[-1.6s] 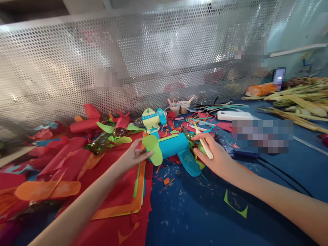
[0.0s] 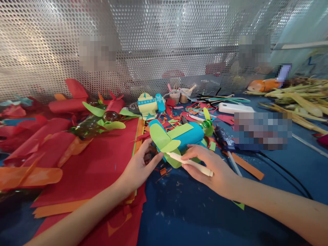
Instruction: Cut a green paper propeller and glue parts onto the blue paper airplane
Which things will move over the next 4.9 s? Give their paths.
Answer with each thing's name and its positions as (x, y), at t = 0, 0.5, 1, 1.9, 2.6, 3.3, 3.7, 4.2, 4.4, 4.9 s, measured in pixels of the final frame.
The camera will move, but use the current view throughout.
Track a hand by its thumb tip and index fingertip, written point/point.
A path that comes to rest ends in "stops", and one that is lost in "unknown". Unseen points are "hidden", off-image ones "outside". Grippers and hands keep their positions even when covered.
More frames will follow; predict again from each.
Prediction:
cream white marker pen: (191, 164) (192, 161) (198, 158) (195, 167) (192, 157) (200, 162) (194, 163) (190, 163) (195, 159) (197, 158)
right hand: (185, 166)/(184, 164) (188, 161)/(187, 162) (193, 156)/(193, 159) (189, 165)/(188, 168) (188, 156)/(187, 157) (194, 159)/(196, 165) (190, 161)/(190, 165) (184, 162)/(183, 165) (190, 159)/(188, 159) (194, 159)/(189, 157)

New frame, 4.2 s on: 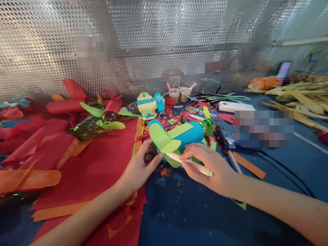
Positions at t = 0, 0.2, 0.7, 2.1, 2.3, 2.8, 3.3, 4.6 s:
cream white marker pen: (191, 164) (195, 160) (197, 159) (196, 159) (196, 159) (197, 160) (195, 162) (194, 162)
right hand: (185, 163)/(184, 166) (190, 159)/(189, 159) (195, 159)/(190, 158) (194, 160)/(189, 159) (194, 159)/(189, 160) (194, 159)/(189, 160) (192, 163)/(188, 163) (193, 164)/(188, 164)

